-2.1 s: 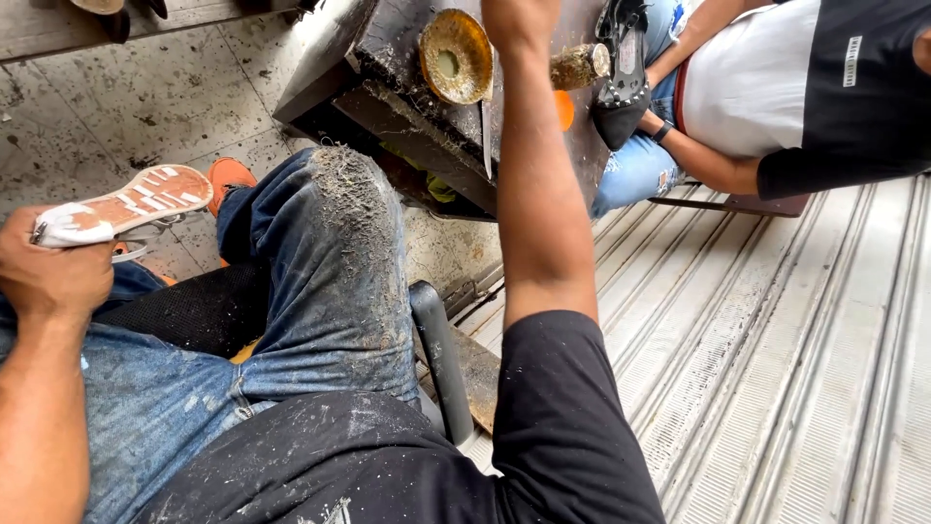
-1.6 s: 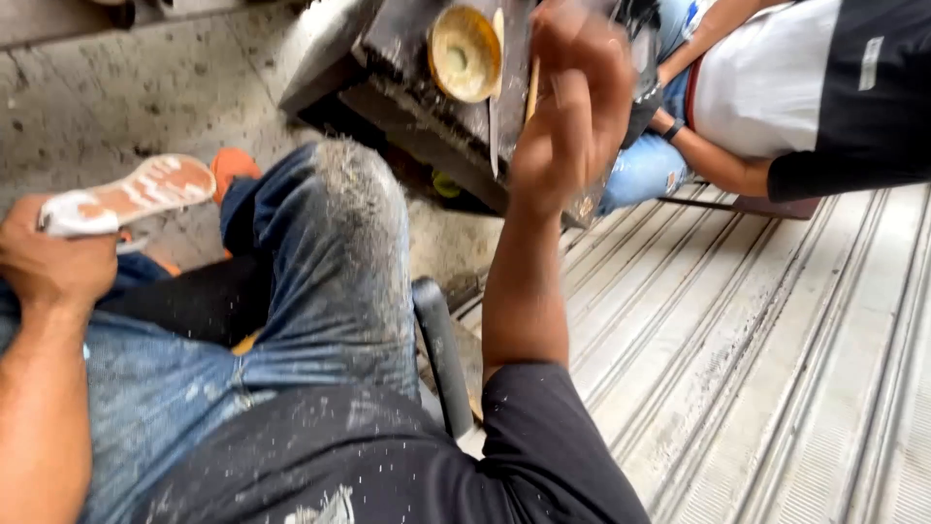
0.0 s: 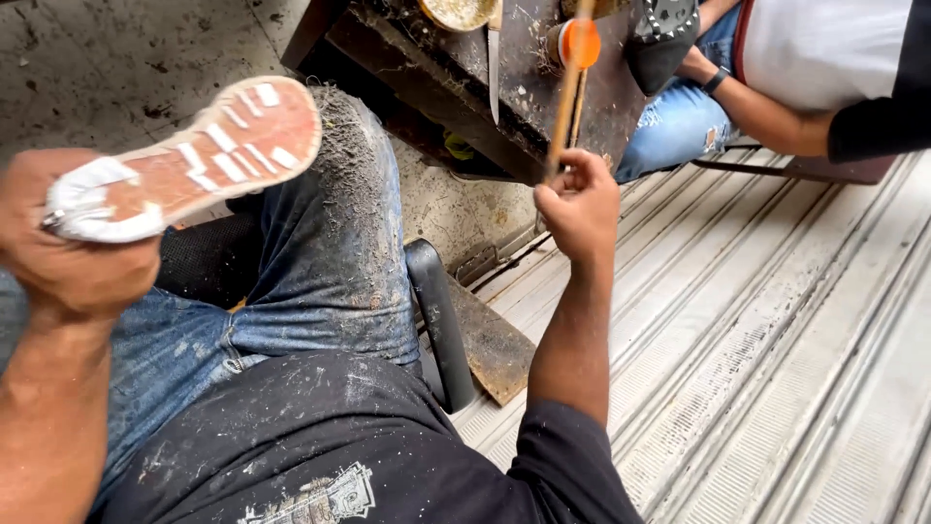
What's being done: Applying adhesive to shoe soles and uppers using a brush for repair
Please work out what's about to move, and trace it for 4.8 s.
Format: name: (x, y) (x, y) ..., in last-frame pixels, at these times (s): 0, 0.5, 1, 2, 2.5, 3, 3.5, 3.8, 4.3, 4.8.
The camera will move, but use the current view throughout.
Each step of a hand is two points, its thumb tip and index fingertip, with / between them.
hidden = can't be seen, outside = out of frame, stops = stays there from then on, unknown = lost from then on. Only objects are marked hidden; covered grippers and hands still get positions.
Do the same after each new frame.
white strappy sandal with brown sole: (189, 160) (272, 185) (293, 196) (303, 220) (303, 222) (303, 228) (312, 281) (316, 313) (311, 303) (309, 311)
long wooden-handled glue brush: (570, 87) (673, 24) outside (483, 272) (529, 246) (490, 230) (482, 275) (393, 235) (518, 292) (515, 353)
left hand: (166, 179)/(114, 207) (238, 198)/(217, 184) (257, 224)/(237, 204) (294, 237)/(266, 256) (279, 228)/(253, 265) (289, 237)/(258, 268) (302, 276)/(276, 289) (300, 308)/(284, 258) (293, 291)/(286, 255) (289, 287)/(277, 287)
right hand: (543, 186)/(555, 158) (501, 10)/outside outside (328, 259)/(348, 247) (363, 210)/(380, 204) (328, 236)/(359, 224) (316, 316)/(349, 295) (336, 343)/(361, 312) (341, 293)/(372, 283) (307, 337)/(339, 325)

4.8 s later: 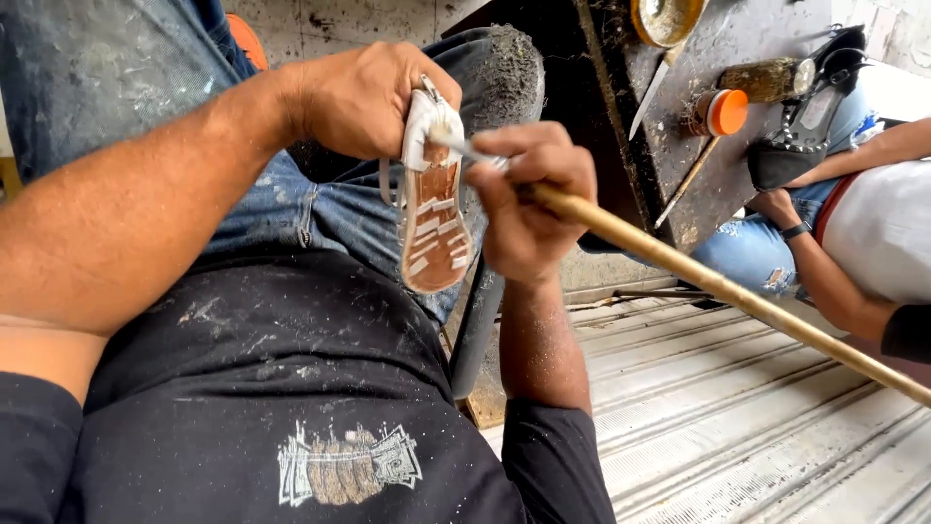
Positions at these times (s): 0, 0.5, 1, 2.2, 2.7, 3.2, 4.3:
white strappy sandal with brown sole: (433, 192) (397, 213) (389, 218) (325, 163) (349, 193) (343, 207) (345, 187)
long wooden-handled glue brush: (684, 266) (672, 262) (729, 232) (800, 122) (667, 162) (593, 197) (581, 235)
left hand: (429, 162)/(426, 152) (416, 173)/(392, 143) (394, 169)/(396, 165) (361, 122)/(374, 100) (381, 145)/(393, 144) (393, 162)/(379, 147) (388, 145)/(370, 130)
right hand: (478, 170)/(516, 174) (463, 180)/(491, 187) (489, 178)/(510, 186) (707, 23)/(711, 48) (544, 150)/(568, 133) (413, 147)/(434, 153) (374, 183)/(388, 186)

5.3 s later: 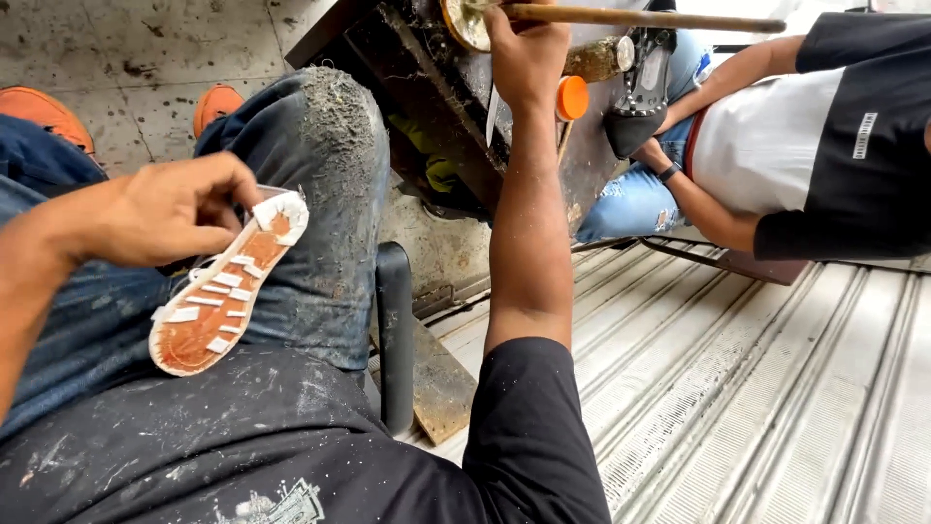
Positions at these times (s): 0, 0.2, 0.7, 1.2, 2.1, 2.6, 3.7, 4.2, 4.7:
white strappy sandal with brown sole: (227, 285) (226, 288) (239, 291) (297, 233) (304, 258) (295, 255) (300, 236) (276, 240) (286, 233)
long wooden-handled glue brush: (633, 17) (649, 13) (608, 104) (487, 276) (506, 266) (447, 376) (509, 272) (533, 229) (470, 243)
left hand: (244, 245)/(251, 224) (210, 257)/(240, 262) (211, 253)/(244, 252) (275, 198)/(315, 185) (220, 320)/(290, 198) (304, 259)/(297, 196) (305, 208)/(301, 201) (279, 223)/(278, 201) (295, 210)/(294, 195)
right hand: (491, 8)/(498, 30) (498, 6)/(503, 13) (556, 51)/(557, 64) (348, 251)/(378, 244) (358, 192)/(377, 195) (344, 235)/(362, 246) (328, 234)/(368, 230) (406, 195)/(434, 199) (307, 250)/(350, 237)

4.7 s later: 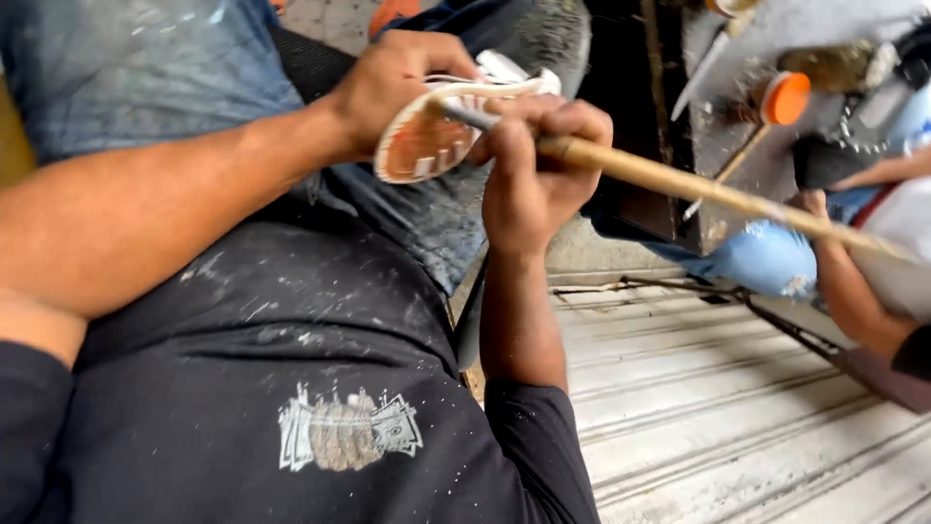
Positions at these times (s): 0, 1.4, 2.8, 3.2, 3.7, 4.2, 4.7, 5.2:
white strappy sandal with brown sole: (454, 125) (463, 118) (505, 90) (486, 13) (518, 25) (517, 37) (498, 52) (471, 84)
long wooden-handled glue brush: (676, 180) (703, 159) (879, 176) outside (894, 89) (815, 125) (789, 133) (733, 212)
left hand: (474, 105)/(477, 91) (487, 96)/(481, 82) (513, 68)/(524, 45) (498, 13)/outside outside (546, 8)/(520, 5) (537, 15)/(501, 27) (491, 59)/(458, 45)
right hand: (503, 129)/(546, 133) (608, 98)/(629, 112) (762, 37)/(767, 49) outside (804, 11)/(818, 17) (568, 47)/(616, 64) (615, 40)/(643, 58) (570, 87)/(591, 103)

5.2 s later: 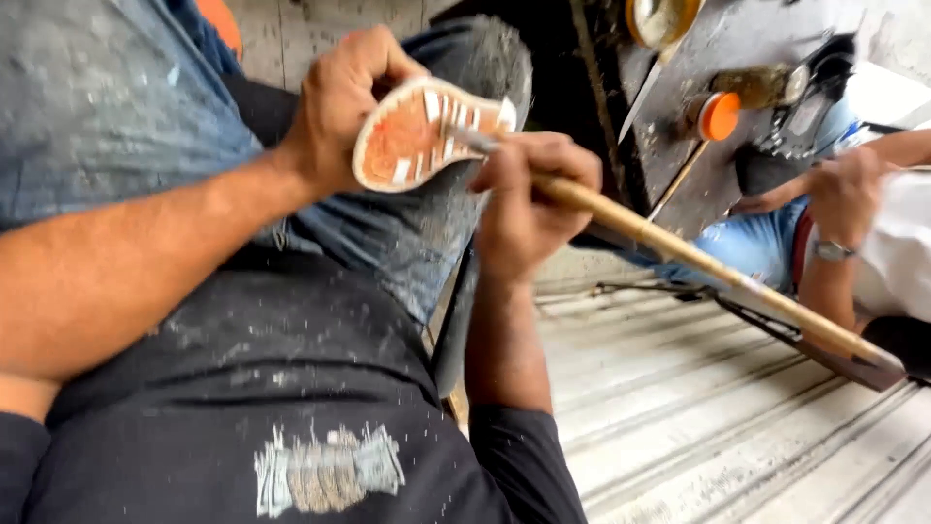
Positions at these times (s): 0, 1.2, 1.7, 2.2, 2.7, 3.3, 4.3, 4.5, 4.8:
white strappy sandal with brown sole: (429, 134) (407, 134) (404, 137) (424, 133) (454, 116) (399, 81) outside outside outside
long wooden-handled glue brush: (672, 246) (671, 255) (669, 253) (654, 188) (749, 277) (605, 94) outside outside outside
left hand: (446, 111)/(414, 99) (405, 107)/(379, 104) (402, 105)/(376, 102) (435, 113)/(404, 106) (471, 75)/(439, 77) outside/(389, 19) (335, 46)/(319, 55) (334, 40)/(321, 48) (340, 45)/(326, 50)
right hand: (518, 139)/(538, 153) (534, 175)/(556, 184) (554, 156)/(571, 169) (476, 145)/(510, 150) (431, 194)/(466, 220) (453, 187)/(480, 165) outside outside outside

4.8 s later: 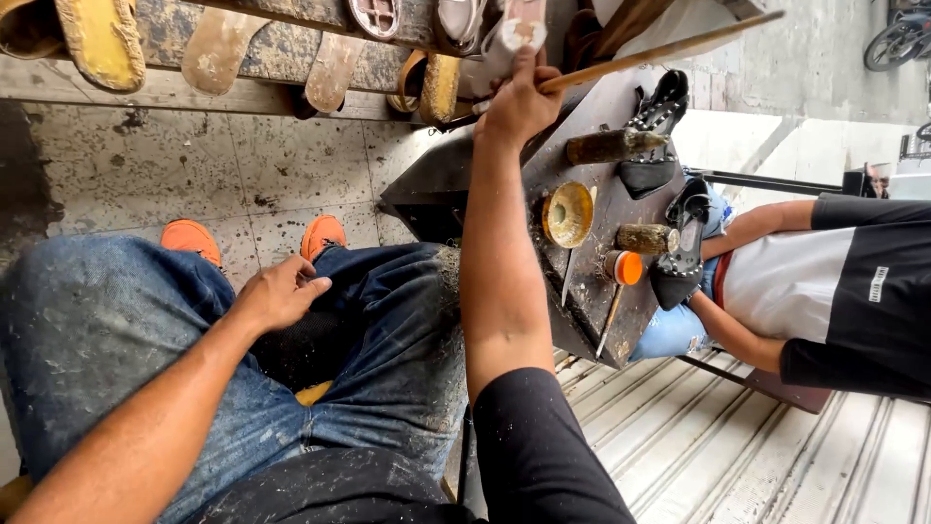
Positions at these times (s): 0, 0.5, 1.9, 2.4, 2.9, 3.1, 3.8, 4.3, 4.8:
long wooden-handled glue brush: (626, 63) (629, 97) (514, 217) (548, 188) (560, 296) (633, 335) (685, 224) (679, 257) (568, 405)
white strappy sandal with brown sole: hidden hidden hidden (377, 245) (427, 328) (436, 326) (433, 323) (440, 321) (440, 336)
right hand: (532, 52)/(536, 73) (559, 76)/(557, 74) (465, 189)/(443, 184) (496, 233)/(479, 225) (494, 316)/(500, 325) (584, 334)/(557, 337) (567, 207)/(576, 207) (606, 215)/(611, 222) (467, 369)/(491, 365)

